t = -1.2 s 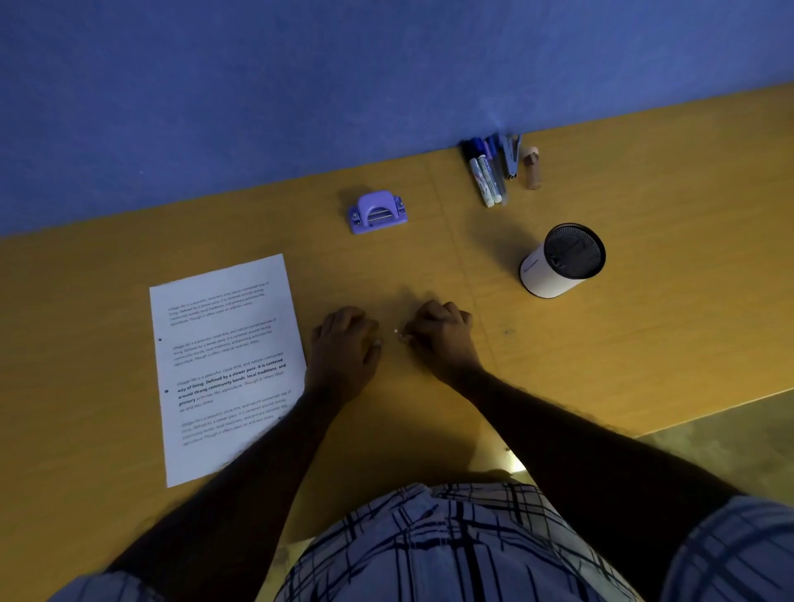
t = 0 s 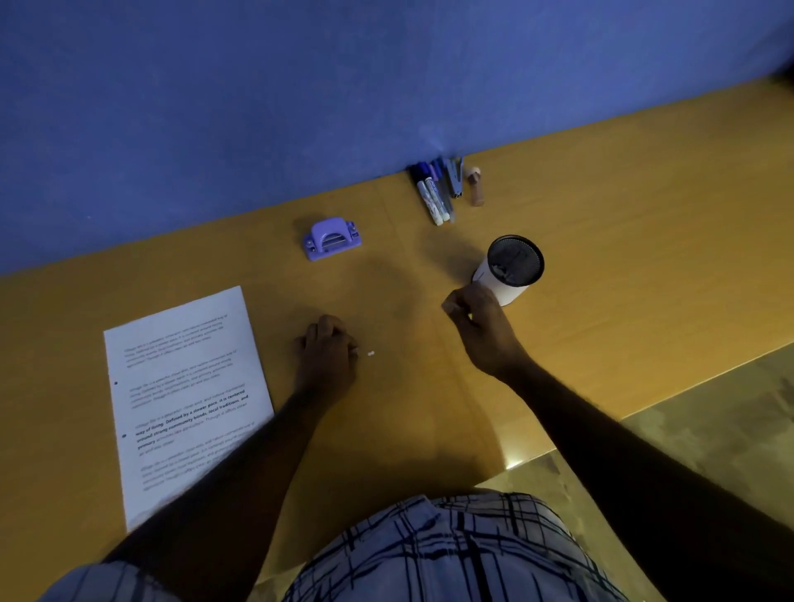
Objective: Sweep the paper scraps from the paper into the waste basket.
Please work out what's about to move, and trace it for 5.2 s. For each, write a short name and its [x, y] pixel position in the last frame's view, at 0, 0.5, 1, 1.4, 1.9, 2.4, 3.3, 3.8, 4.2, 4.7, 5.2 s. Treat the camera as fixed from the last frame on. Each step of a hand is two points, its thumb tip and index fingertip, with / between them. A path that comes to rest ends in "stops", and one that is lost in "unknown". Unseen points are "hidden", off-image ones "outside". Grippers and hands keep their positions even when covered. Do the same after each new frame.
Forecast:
small white paper scrap: [370, 354] [370, 354] [370, 354] [370, 354] [370, 354] [370, 354] [370, 354] [390, 343] [407, 333] [470, 292] hidden
small white paper scrap: [354, 351] [354, 351] hidden hidden hidden hidden hidden hidden [368, 345] [456, 290] [511, 249]
pinch of tiny paper scraps: [447, 305] [530, 242] [531, 244] [512, 274] [512, 274] hidden hidden hidden hidden hidden hidden
left hand: [354, 349]/[350, 348] [428, 245]/[422, 253] [525, 248]/[521, 243] [508, 254]/[517, 244] [487, 236]/[508, 235] [357, 328]/[382, 322] [360, 390]/[350, 342] [362, 384]/[354, 342] [359, 350]/[371, 346] [450, 290]/[454, 291] [513, 249]/[513, 238]
right hand: [449, 304]/[453, 312] [537, 245]/[531, 247] [537, 250]/[532, 245] [541, 254]/[530, 246] [548, 259]/[529, 242] [442, 332]/[429, 325] [367, 397]/[369, 346] [369, 390]/[373, 340] [411, 351]/[400, 337] [479, 294]/[467, 295] [538, 254]/[522, 249]

